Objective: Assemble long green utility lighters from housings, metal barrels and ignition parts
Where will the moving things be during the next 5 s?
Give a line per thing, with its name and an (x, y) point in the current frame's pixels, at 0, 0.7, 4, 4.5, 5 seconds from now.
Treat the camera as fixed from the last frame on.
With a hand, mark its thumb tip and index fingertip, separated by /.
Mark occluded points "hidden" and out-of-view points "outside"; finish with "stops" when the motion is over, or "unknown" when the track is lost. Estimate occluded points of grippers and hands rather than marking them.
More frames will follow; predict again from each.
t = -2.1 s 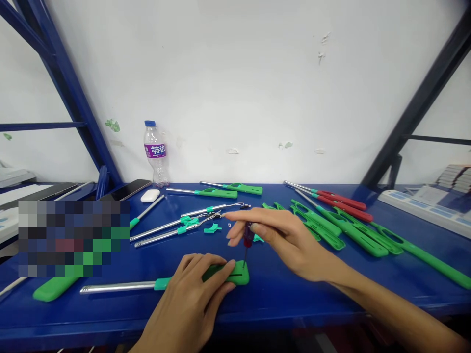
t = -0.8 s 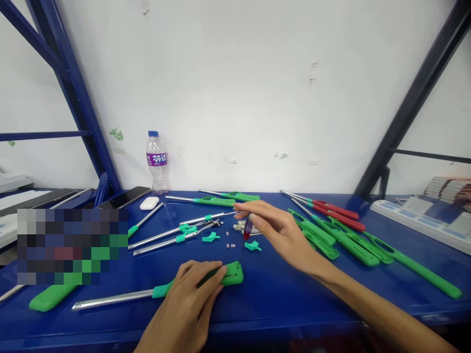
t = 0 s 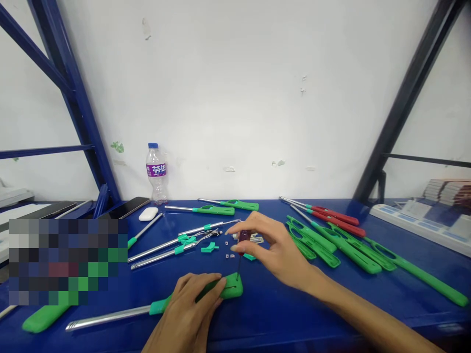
assembled green utility lighter: (165, 305) (165, 304) (400, 247) stops
small red and clear screwdriver: (243, 245) (244, 247) (257, 271) stops
green lighter housing half: (370, 254) (370, 254) (385, 257) (390, 259) (315, 278)
right hand: (235, 242)/(227, 232) (241, 236)/(229, 227) (387, 268)/(380, 261) (397, 259)/(390, 257) (346, 281)/(345, 279)

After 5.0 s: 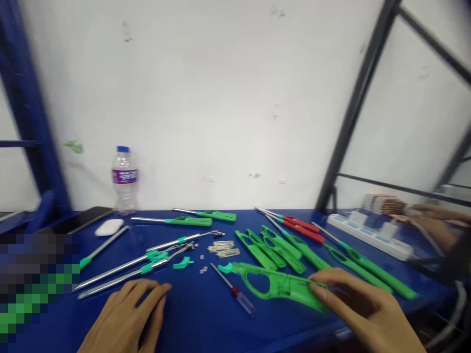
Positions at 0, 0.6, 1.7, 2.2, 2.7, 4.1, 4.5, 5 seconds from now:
green lighter housing half: (283, 286) (198, 329) (201, 326) hidden hidden (200, 324) (201, 323) (198, 327)
metal barrel with teal collar and ignition wires: (145, 270) (133, 280) (133, 340) (133, 338) (125, 336) (131, 333) (130, 330) (129, 336)
left hand: (157, 303)/(165, 290) (113, 287)/(134, 278) (130, 341)/(148, 342) (132, 336)/(151, 333) (125, 341)/(152, 338) (112, 351)/(158, 327) (120, 341)/(162, 323) (124, 336)/(156, 313)
right hand: (307, 286)/(306, 284) (221, 328)/(215, 319) (223, 335)/(218, 324) unknown

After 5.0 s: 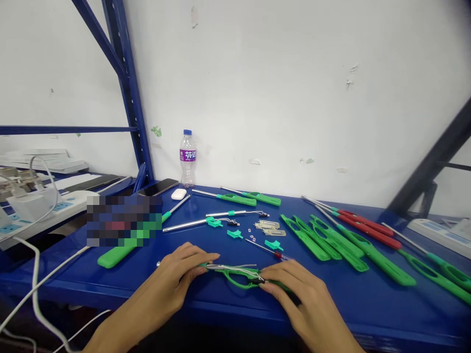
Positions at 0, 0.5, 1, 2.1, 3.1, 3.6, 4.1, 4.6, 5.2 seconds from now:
left hand: (201, 265)/(220, 258) (202, 262)/(219, 263) (208, 272)/(217, 266) (207, 264)/(222, 269) (209, 265)/(216, 278) (204, 262)/(218, 274) (205, 263)/(217, 278) (203, 262)/(215, 279) (203, 264)/(220, 273)

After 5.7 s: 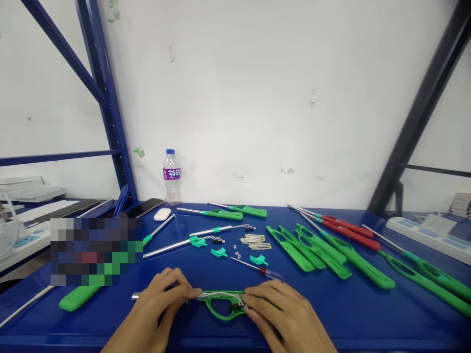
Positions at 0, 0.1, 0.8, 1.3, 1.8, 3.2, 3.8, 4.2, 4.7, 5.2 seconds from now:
green lighter housing half: (235, 303) (236, 303) (239, 304) (239, 305) (242, 304) (248, 308) stops
teal plastic trigger: (219, 252) (219, 252) (218, 251) (224, 305) (226, 301) (238, 305) stops
left hand: (185, 291)/(204, 296) (187, 294)/(205, 289) (212, 253)/(225, 249) (226, 310)/(242, 299) (205, 294)/(230, 289) (218, 294)/(242, 293) (213, 290)/(240, 292) (212, 289)/(237, 292) stops
right hand: (251, 309)/(238, 304) (254, 305)/(241, 298) (242, 306)/(237, 310) (246, 305)/(232, 306) (246, 303)/(238, 312) (248, 302)/(245, 308) (248, 304)/(244, 313) (250, 305)/(243, 314) (260, 304)/(239, 309) (261, 303)/(239, 304)

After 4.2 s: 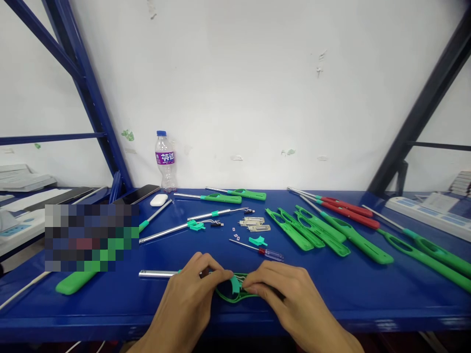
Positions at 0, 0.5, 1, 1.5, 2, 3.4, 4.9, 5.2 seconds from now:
green lighter housing half: (245, 288) (244, 289) (243, 290) (244, 289) (245, 292) (251, 291) (261, 300) (260, 301)
left hand: (210, 271)/(234, 273) (207, 275)/(235, 275) (209, 274)/(233, 273) (211, 274)/(236, 274) (213, 276)/(238, 275) (226, 291)/(235, 284) (233, 308)/(234, 287) (231, 306)/(234, 288)
right hand: (248, 284)/(241, 293) (257, 283)/(236, 289) (259, 282)/(237, 284) (247, 291)/(239, 293) (250, 286)/(241, 293) (242, 298)/(243, 292) (260, 286)/(262, 290) (261, 284)/(264, 285)

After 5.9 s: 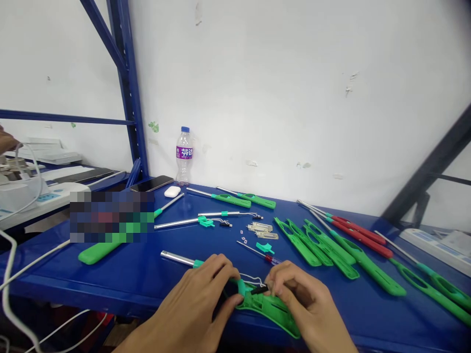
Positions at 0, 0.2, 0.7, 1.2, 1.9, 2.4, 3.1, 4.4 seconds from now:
green lighter housing half: (263, 307) (263, 306) (260, 298) (255, 295) (251, 296) (260, 292) stops
metal barrel with teal collar and ignition wires: (199, 265) (199, 264) (199, 263) (196, 262) (194, 261) (199, 265) (203, 273) (206, 271)
teal plastic trigger: (244, 288) (243, 287) (245, 286) (244, 287) (242, 289) (250, 288) (254, 287) (254, 288)
left hand: (232, 294)/(242, 285) (233, 292)/(243, 283) (235, 291)/(245, 281) (236, 290)/(246, 282) (231, 288)/(240, 290) (211, 288)/(245, 282) (218, 269)/(228, 284) (220, 271)/(228, 285)
right hand: (271, 278)/(274, 300) (272, 281)/(272, 303) (265, 292)/(263, 314) (258, 293)/(257, 309) (261, 308)/(247, 308) (275, 302)/(264, 293) (275, 300)/(269, 292) (272, 297)/(271, 307)

